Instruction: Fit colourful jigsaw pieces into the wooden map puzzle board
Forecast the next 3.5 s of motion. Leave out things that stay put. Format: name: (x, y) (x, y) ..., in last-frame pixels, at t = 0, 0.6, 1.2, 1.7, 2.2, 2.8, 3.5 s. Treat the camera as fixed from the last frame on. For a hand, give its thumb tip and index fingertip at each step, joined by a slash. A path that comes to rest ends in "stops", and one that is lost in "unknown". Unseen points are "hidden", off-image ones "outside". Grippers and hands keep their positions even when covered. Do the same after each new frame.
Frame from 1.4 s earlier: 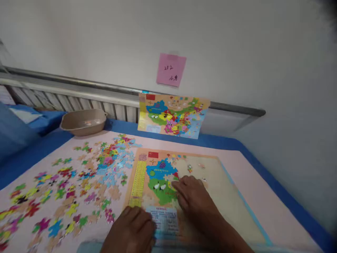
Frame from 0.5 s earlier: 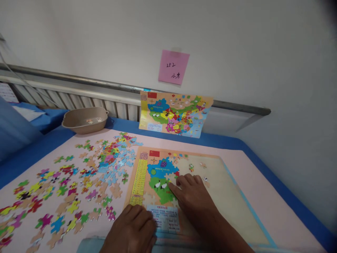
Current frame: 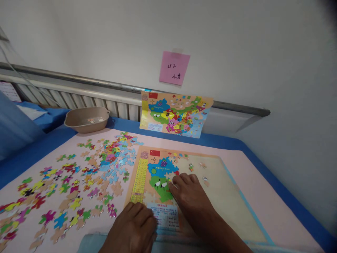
left hand: (151, 226)/(155, 228) (153, 228)/(155, 233) (151, 228)/(155, 229) (152, 228)/(155, 230) (151, 219)/(158, 220) (165, 200)/(165, 201) (164, 200)/(166, 200)
right hand: (173, 191)/(170, 187) (172, 187)/(171, 189) (173, 191)/(169, 190) (171, 190)/(166, 189) (179, 187)/(170, 186) (182, 187)/(171, 184) (182, 184)/(173, 180)

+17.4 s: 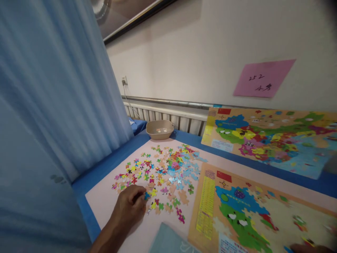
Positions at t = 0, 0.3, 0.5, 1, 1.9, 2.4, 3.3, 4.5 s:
blue jigsaw piece with a yellow tip: (147, 196) (146, 196) (147, 195) (157, 191) (220, 228) outside (235, 250) (238, 251)
left hand: (141, 196)/(146, 196) (140, 194)/(146, 194) (141, 194)/(147, 194) (155, 188)/(154, 183) (218, 222)/(218, 221) (246, 250)/(232, 244) (245, 251)/(233, 239) (243, 248)/(233, 243)

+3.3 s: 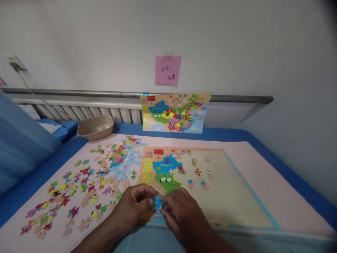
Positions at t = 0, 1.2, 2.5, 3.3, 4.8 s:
blue jigsaw piece with a yellow tip: (158, 202) (160, 202) (160, 201) (160, 201) (176, 169)
left hand: (159, 200)/(157, 196) (159, 199)/(158, 199) (153, 203)/(158, 201) (151, 201)/(158, 204) (150, 203)/(153, 209)
right hand: (165, 207)/(163, 207) (166, 206)/(165, 206) (169, 204)/(164, 203) (167, 206)/(164, 202) (179, 172)/(177, 172)

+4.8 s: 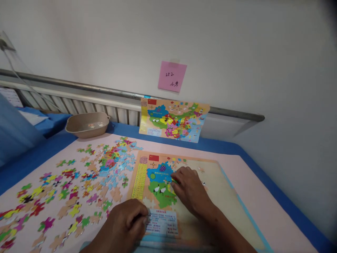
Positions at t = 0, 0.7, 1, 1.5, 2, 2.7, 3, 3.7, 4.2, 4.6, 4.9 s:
right hand: (173, 182)/(172, 182) (173, 182)/(172, 184) (172, 182)/(172, 184) (172, 183)/(172, 184) (174, 187)/(173, 191) (171, 189)/(169, 191) (173, 182)/(168, 181) (175, 182)/(172, 187) (175, 184)/(174, 190) (181, 178)/(178, 180) (182, 176)/(180, 181)

